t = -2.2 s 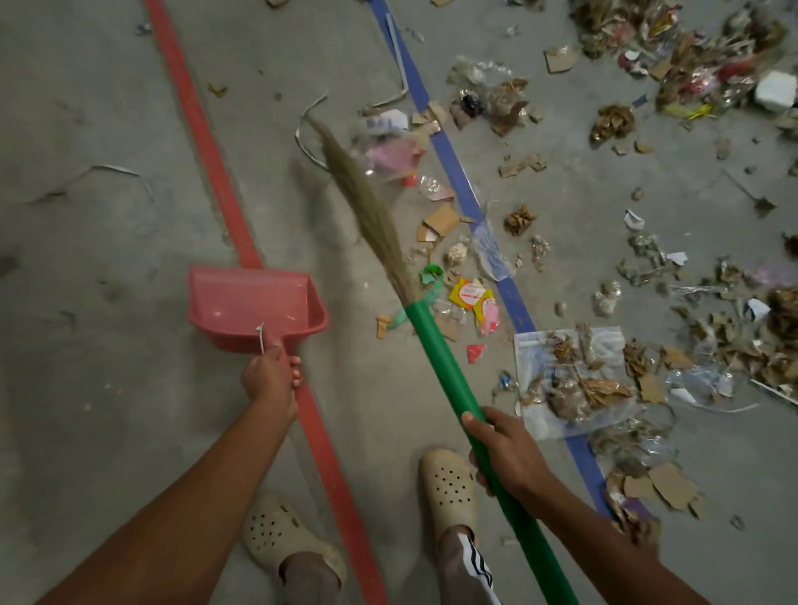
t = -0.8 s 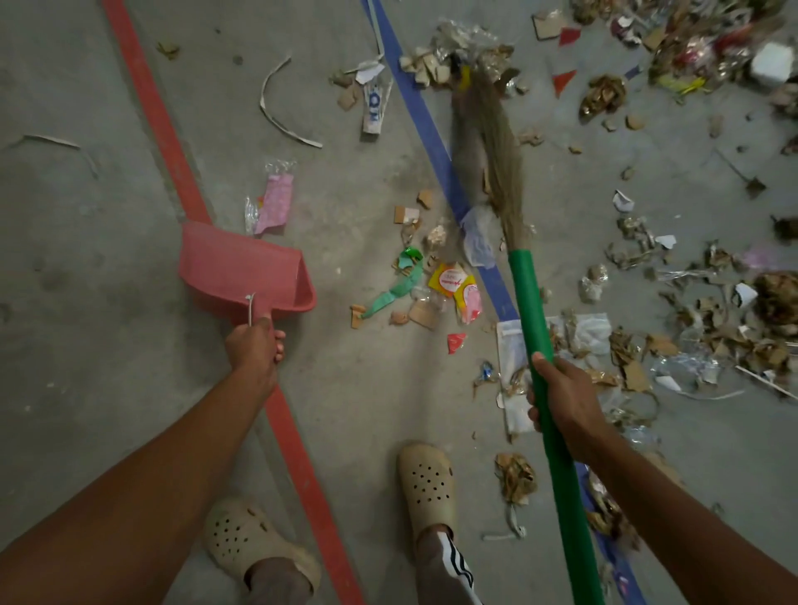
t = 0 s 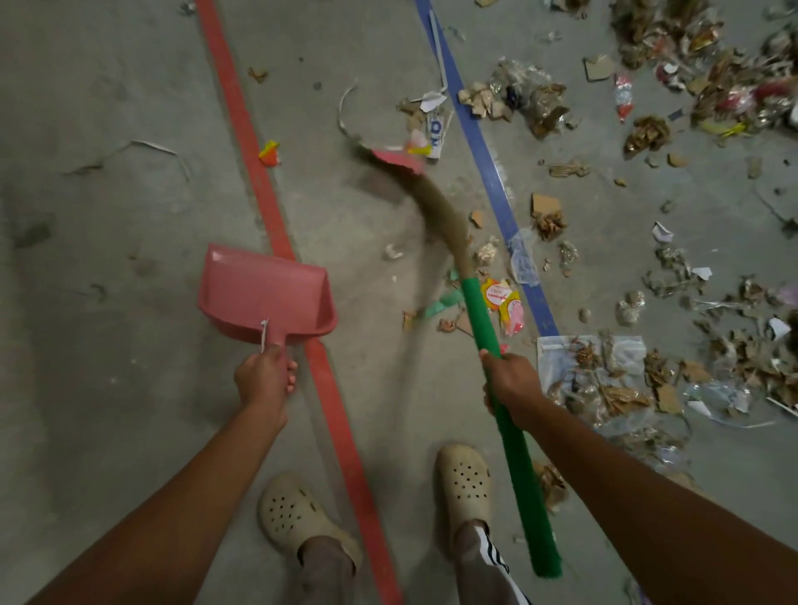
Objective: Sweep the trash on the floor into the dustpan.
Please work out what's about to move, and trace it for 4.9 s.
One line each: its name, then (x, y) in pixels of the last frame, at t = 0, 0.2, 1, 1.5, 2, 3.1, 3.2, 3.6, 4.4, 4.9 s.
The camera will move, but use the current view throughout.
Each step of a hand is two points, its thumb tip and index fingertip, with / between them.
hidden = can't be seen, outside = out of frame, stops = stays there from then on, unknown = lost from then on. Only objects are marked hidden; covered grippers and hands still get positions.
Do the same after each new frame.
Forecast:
pink plastic dustpan: (267, 297) (257, 285) (249, 360) (370, 377) (454, 415) (549, 263) (542, 263) (528, 363) (497, 301) (507, 194)
grass broom with green handle: (478, 312) (506, 305) (578, 409) (545, 514) (775, 547) (657, 552) (639, 561) outside (450, 473) (514, 322)
pink and red plastic wrapper: (397, 158) (477, 127) (333, 151) stops
yellow and pink wrapper: (504, 303) (504, 303) (504, 303) (504, 303) (667, 262) hidden hidden hidden hidden hidden
green plastic strip: (443, 303) (443, 303) (560, 297) (663, 292) (739, 278) (706, 188) stops
flat white plastic bag: (592, 378) (592, 378) (592, 378) (592, 378) (592, 378) (592, 378) (592, 378) (592, 378) (592, 378) (694, 108)
curved white strip: (345, 125) (377, 119) stops
left hand: (279, 345)/(285, 357) (265, 343)/(269, 353) (248, 409)/(249, 432) (357, 437)/(364, 450) (431, 469)/(439, 485) (491, 302)/(479, 303) (480, 299)/(471, 301) (458, 385)/(443, 390) (445, 305)/(438, 309) (465, 204)/(452, 217)
right hand: (484, 352)/(485, 371) (502, 337)/(498, 355) (574, 444)/(571, 477) (564, 594)/outside (755, 578)/outside (594, 590)/outside (568, 597)/outside outside (421, 468)/(405, 481) (475, 343)/(473, 365)

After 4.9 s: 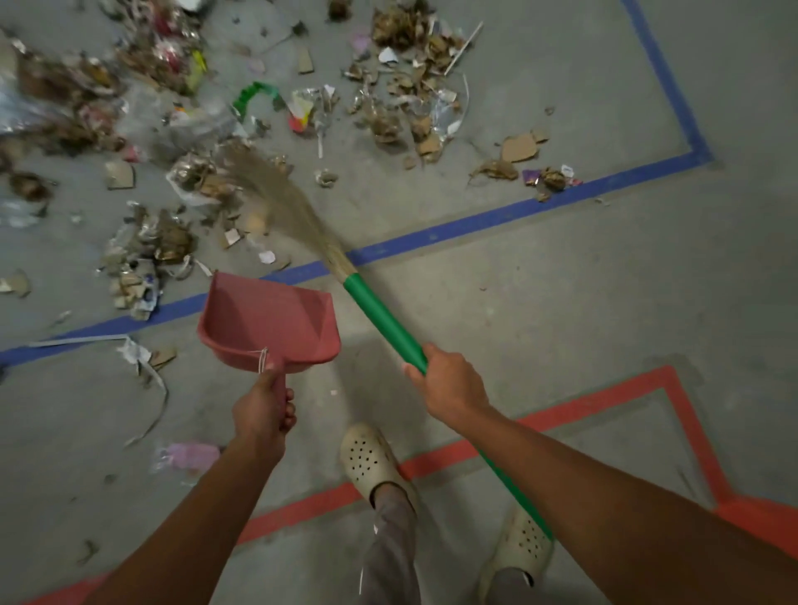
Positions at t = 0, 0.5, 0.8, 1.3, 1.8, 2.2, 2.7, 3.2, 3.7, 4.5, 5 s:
pink plastic dustpan: (269, 324) (317, 305) (339, 281) (292, 282) (359, 195) (443, 182) (372, 201) (285, 246) (230, 254) (303, 219) (342, 189)
grass broom with green handle: (389, 324) (496, 328) (548, 364) (442, 351) (555, 248) (635, 264) (468, 233) (418, 213) (424, 231) (486, 258) (522, 200)
green plastic strip: (257, 95) (257, 95) (257, 95) (257, 95) (257, 95) (257, 95) (257, 95) (230, 33) (242, 87) stops
left hand: (277, 365)/(289, 377) (328, 350)/(333, 363) (342, 334)/(347, 346) (297, 327)/(301, 338) (364, 231)/(365, 253) (442, 221)/(446, 230) (378, 235)/(386, 244) (287, 275)/(305, 287) (242, 283)/(257, 310) (317, 247)/(325, 274) (357, 213)/(366, 237)
right hand: (408, 363)/(425, 360) (503, 369)/(515, 385) (537, 393)/(538, 420) (452, 385)/(469, 393) (550, 285)/(555, 305) (624, 283)/(624, 303) (468, 249)/(482, 261) (434, 251)/(451, 256) (431, 274)/(450, 286) (490, 275)/(508, 287) (536, 221)/(554, 229)

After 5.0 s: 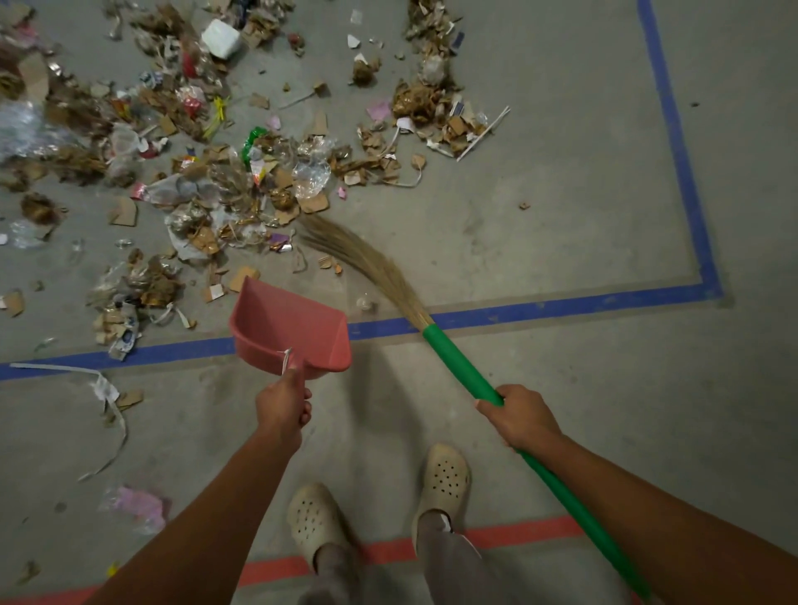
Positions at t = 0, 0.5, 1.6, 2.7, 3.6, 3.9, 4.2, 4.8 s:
pink plastic dustpan: (291, 329) (301, 288) (305, 283) (233, 226) (104, 256) (145, 223) (234, 175) (334, 173)
grass broom with green handle: (469, 372) (444, 342) (445, 349) (482, 314) (282, 252) (310, 233) (415, 203) (512, 202)
green plastic strip: (253, 142) (253, 142) (253, 142) (253, 142) (155, 83) (258, 138) stops
left hand: (299, 357)/(305, 381) (306, 306)/(312, 335) (312, 301)/(318, 322) (250, 256)/(263, 282) (123, 279)/(147, 310) (164, 249)/(178, 281) (241, 208)/(244, 233) (340, 206)/(347, 207)
right hand: (476, 400)/(493, 414) (452, 368)/(467, 383) (454, 374)/(464, 386) (484, 348)/(487, 371) (296, 286)/(316, 297) (321, 271)/(338, 284) (413, 238)/(419, 261) (503, 220)/(511, 236)

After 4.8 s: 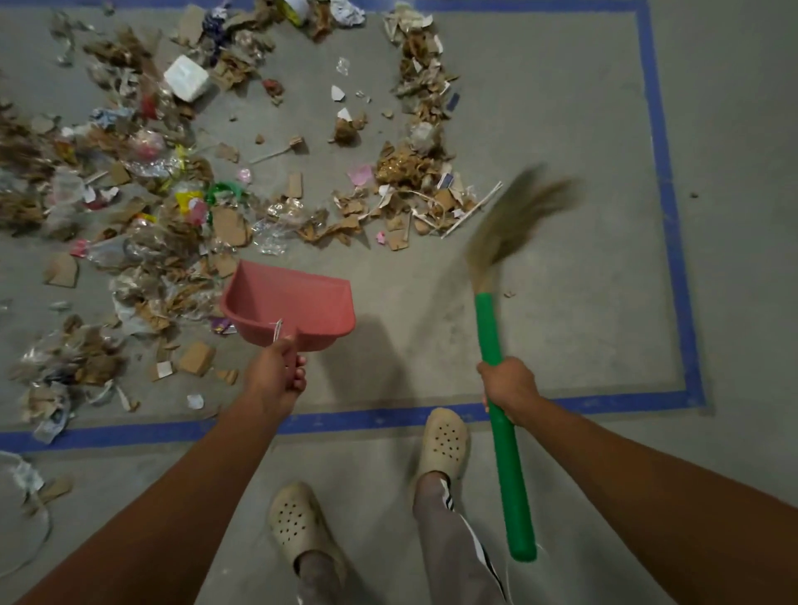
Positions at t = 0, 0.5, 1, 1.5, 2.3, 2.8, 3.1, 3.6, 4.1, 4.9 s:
pink plastic dustpan: (288, 307) (227, 363) (244, 345) (293, 349) (117, 443) outside outside outside (151, 536) outside
grass broom with green handle: (491, 343) (339, 321) (434, 367) (475, 448) (398, 378) (233, 455) (182, 517) (324, 531) (264, 318) outside
left hand: (294, 344)/(300, 349) (239, 393)/(248, 398) (245, 385)/(247, 403) (287, 386)/(298, 396) (141, 485)/(158, 491) outside outside outside (188, 541)/(199, 542) outside
right hand: (480, 365)/(488, 381) (360, 350)/(380, 347) (424, 409)/(434, 427) (462, 476)/(468, 490) (392, 431)/(404, 437) (282, 497)/(288, 481) (230, 554)/(241, 526) (357, 537)/(374, 525) (294, 336)/(317, 335) outside/(209, 604)

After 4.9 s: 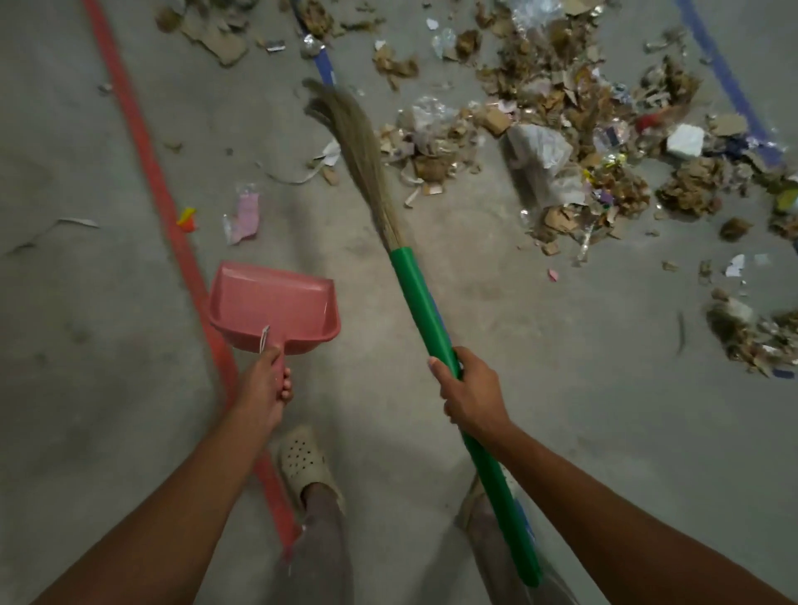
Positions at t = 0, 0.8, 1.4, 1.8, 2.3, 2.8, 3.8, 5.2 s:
pink plastic dustpan: (274, 308) (115, 333) (16, 304) outside outside outside outside (85, 516)
grass broom with green handle: (421, 306) (338, 274) (138, 264) (75, 328) (190, 232) (30, 248) (155, 309) (316, 506)
pink and red plastic wrapper: (244, 215) (270, 122) (322, 116) stops
small orange and yellow wrapper: (186, 220) (186, 220) (186, 220) (186, 220) (284, 149) (304, 152) stops
curved white strip: (293, 181) (346, 138) (373, 90) stops
bent white strip: (75, 222) (75, 222) (75, 222) (75, 222) (106, 192) (109, 149) (365, 74) (365, 74)
left hand: (279, 348)/(284, 357) (125, 370)/(124, 391) (34, 342)/(39, 368) outside outside outside outside (95, 555)/(97, 579)
right hand: (431, 358)/(440, 363) (337, 300)/(340, 319) (145, 306)/(157, 314) (84, 343)/(107, 354) (182, 265)/(192, 281) (34, 271)/(57, 283) (162, 331)/(176, 348) (318, 527)/(325, 558)

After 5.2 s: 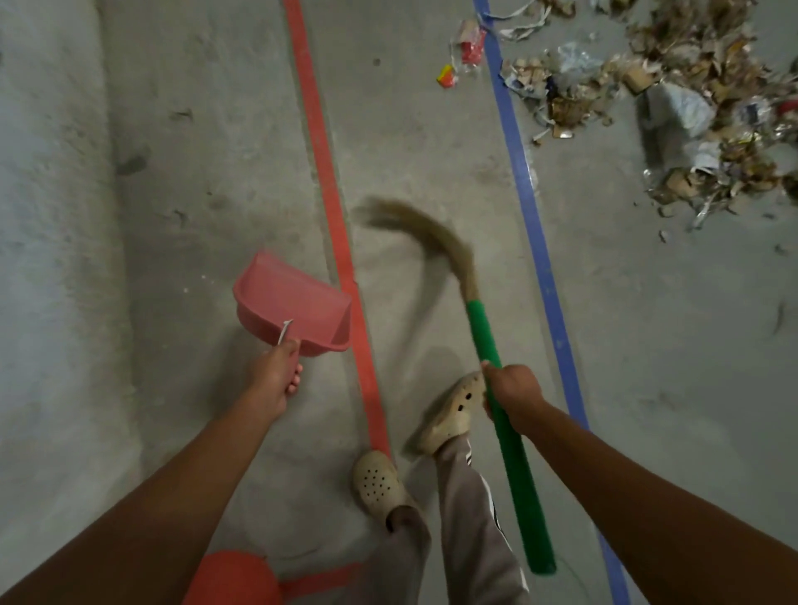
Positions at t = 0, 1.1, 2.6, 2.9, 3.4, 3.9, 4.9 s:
pink plastic dustpan: (293, 304) (257, 120) outside outside outside outside outside
grass broom with green handle: (485, 343) (454, 137) outside outside outside outside outside
pink and red plastic wrapper: (470, 44) (470, 44) outside (641, 19) stops
small orange and yellow wrapper: (446, 76) (446, 76) outside outside outside outside hidden
bent white strip: (511, 15) (511, 15) (511, 15) outside (529, 15) stops
left hand: (294, 340)/(299, 357) (260, 158)/(262, 160) outside outside outside outside outside
right hand: (485, 360)/(488, 386) (449, 156)/(447, 174) (528, 16)/(522, 38) outside/(433, 8) outside outside outside

